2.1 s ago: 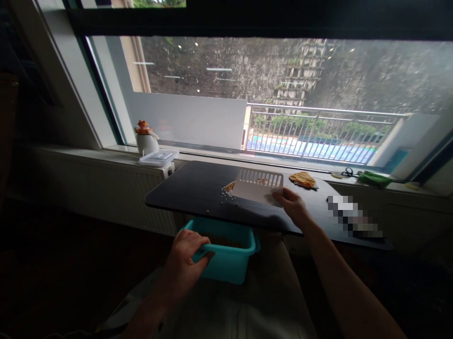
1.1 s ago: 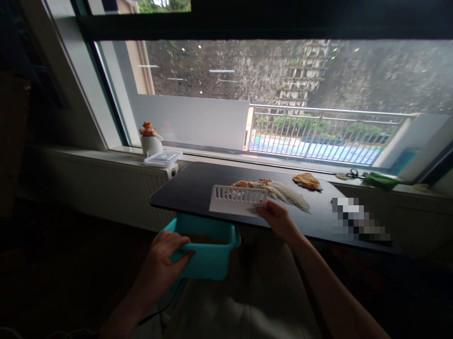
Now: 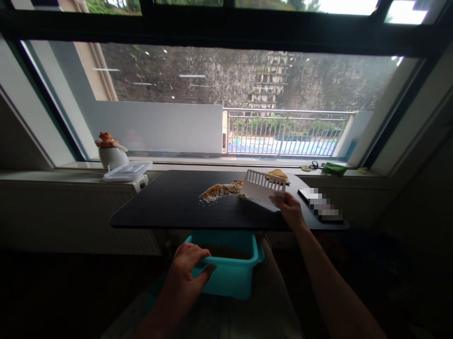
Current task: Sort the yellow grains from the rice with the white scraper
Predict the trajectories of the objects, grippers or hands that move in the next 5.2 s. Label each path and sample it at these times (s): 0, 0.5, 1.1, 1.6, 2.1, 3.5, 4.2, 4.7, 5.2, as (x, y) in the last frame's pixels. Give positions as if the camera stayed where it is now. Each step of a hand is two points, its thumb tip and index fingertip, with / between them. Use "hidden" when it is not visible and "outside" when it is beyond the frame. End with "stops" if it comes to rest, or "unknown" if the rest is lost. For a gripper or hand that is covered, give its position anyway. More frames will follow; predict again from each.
white slotted scraper: (263, 190) (263, 190) (265, 191) (265, 192) (262, 191) (276, 201) (252, 208) (232, 184) (232, 185)
teal plastic bin: (224, 263) (227, 263) (227, 263) (227, 263) (227, 263) (235, 263) (216, 266) (203, 261) (200, 261)
left hand: (211, 262)/(212, 259) (214, 260)/(214, 260) (215, 261)/(215, 259) (215, 262)/(215, 260) (215, 262)/(216, 260) (222, 263)/(222, 263) (203, 269)/(202, 267) (192, 263)/(192, 262) (189, 262)/(190, 258)
right hand: (273, 194)/(274, 193) (274, 195)/(275, 195) (277, 194)/(277, 195) (278, 196)/(278, 195) (275, 195)/(275, 194) (290, 209)/(291, 206) (268, 214)/(266, 207) (241, 189)/(243, 189) (244, 191)/(244, 188)

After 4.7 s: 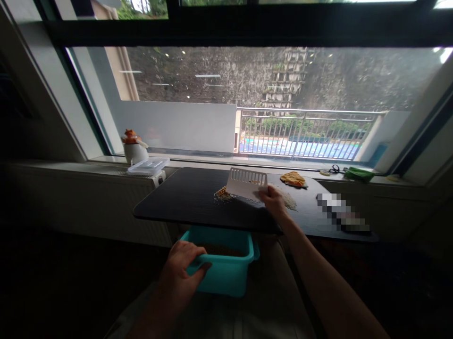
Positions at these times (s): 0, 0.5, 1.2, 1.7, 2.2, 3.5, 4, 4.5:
white slotted scraper: (247, 185) (247, 186) (244, 186) (246, 187) (241, 194) (244, 191) (238, 206) (245, 184)
teal plastic bin: (218, 259) (216, 259) (214, 258) (212, 257) (210, 258) (204, 259) (206, 260) (212, 260)
left hand: (207, 260)/(207, 258) (204, 258)/(206, 254) (204, 259)/(205, 255) (200, 258)/(202, 255) (199, 257)/(201, 255) (191, 260)/(192, 258) (193, 261)/(194, 259) (199, 259)/(200, 259)
right hand: (256, 191)/(258, 191) (260, 192)/(259, 190) (257, 192)/(256, 188) (258, 194)/(257, 191) (256, 199)/(255, 195) (257, 199)/(257, 195) (254, 210)/(253, 205) (256, 191)/(258, 190)

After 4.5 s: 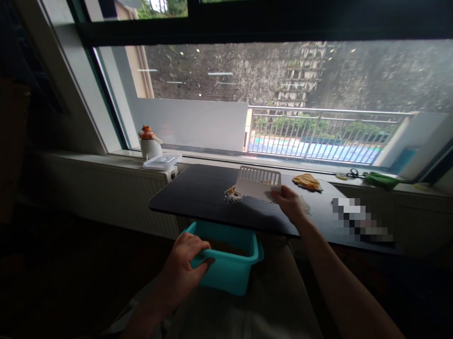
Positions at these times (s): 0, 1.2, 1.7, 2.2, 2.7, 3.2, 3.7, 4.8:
white slotted scraper: (258, 184) (257, 189) (259, 190) (256, 186) (254, 188) (242, 192) (241, 198) (252, 189)
right hand: (269, 191)/(271, 190) (271, 197)/(270, 191) (274, 198)/(273, 192) (270, 194)/(269, 190) (268, 196)/(267, 191) (256, 202)/(256, 197) (253, 211)/(251, 209) (264, 197)/(262, 195)

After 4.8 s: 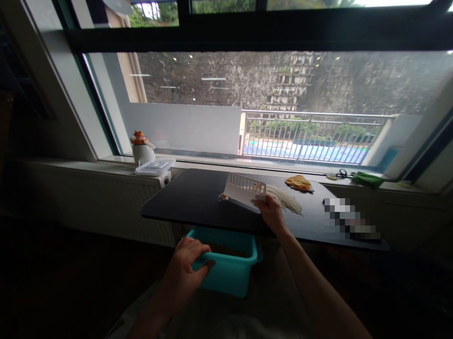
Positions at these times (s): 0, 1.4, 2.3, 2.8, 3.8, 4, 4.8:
white slotted scraper: (245, 192) (246, 186) (202, 197) (252, 186) (251, 187) (248, 189) (222, 212)
teal plastic bin: (222, 260) (215, 258) (188, 256) (217, 260) (221, 261) (220, 261) (200, 261)
yellow grains mixed with rice: (224, 197) (224, 198) (225, 196) (225, 196) (225, 196) (223, 197) (239, 191)
left hand: (211, 258)/(213, 256) (204, 256)/(205, 254) (175, 256)/(178, 253) (203, 258)/(205, 257) (209, 258)/(210, 258) (207, 257)/(209, 257) (187, 261)/(188, 259)
right hand: (257, 200)/(255, 198) (258, 195)/(257, 193) (219, 203)/(219, 203) (263, 193)/(264, 193) (265, 194)/(263, 191) (260, 196)/(259, 193) (240, 218)/(237, 212)

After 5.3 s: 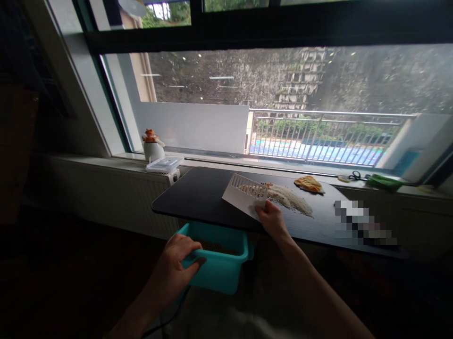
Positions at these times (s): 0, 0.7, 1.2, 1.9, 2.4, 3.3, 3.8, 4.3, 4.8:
white slotted scraper: (246, 196) (254, 188) (255, 187) (255, 196) (252, 189) stops
teal plastic bin: (214, 256) (225, 257) (226, 257) (226, 257) (227, 258) (219, 257) stops
yellow grains mixed with rice: (249, 189) (249, 189) (249, 189) (249, 189) (249, 189) (249, 189) (249, 189) (228, 196) (227, 197)
left hand: (201, 256)/(202, 255) (213, 254)/(214, 252) (215, 254)/(215, 252) (215, 254)/(216, 253) (215, 255)/(216, 253) (207, 255)/(208, 254) (210, 255)/(211, 252) stops
right hand: (255, 207)/(253, 206) (265, 196)/(264, 195) (266, 196)/(266, 194) (267, 205)/(267, 204) (264, 198)/(264, 197) stops

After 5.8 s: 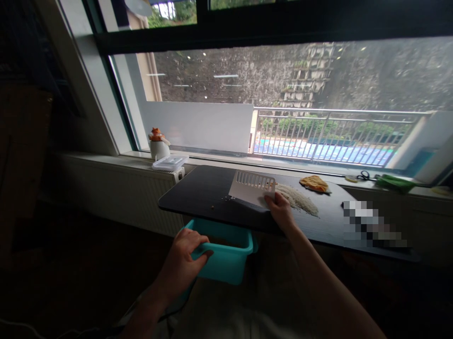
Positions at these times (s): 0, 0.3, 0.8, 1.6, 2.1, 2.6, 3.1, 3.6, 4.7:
white slotted scraper: (253, 188) (253, 186) (224, 193) (251, 188) (262, 189) (260, 186) (257, 185) (263, 188) (229, 201)
teal plastic bin: (219, 250) (217, 249) (198, 247) (220, 251) (226, 253) (228, 255) (230, 254) (233, 254) (201, 248)
yellow grains mixed with rice: (262, 186) (262, 186) (262, 186) (262, 186) (262, 186) (262, 186) (235, 194) (234, 194) (256, 190)
left hand: (209, 247)/(210, 247) (205, 246)/(206, 246) (187, 246)/(189, 244) (208, 248)/(210, 247) (213, 251)/(215, 249) (217, 250)/(218, 250) (218, 249)/(218, 250) (219, 250)/(222, 249) (188, 246)/(191, 244)
right hand: (264, 196)/(263, 195) (265, 195)/(265, 195) (240, 199)/(238, 198) (263, 195)/(262, 194) (276, 199)/(275, 196) (271, 191)/(271, 192) (268, 190)/(268, 191) (274, 194)/(274, 192) (243, 205)/(242, 203)

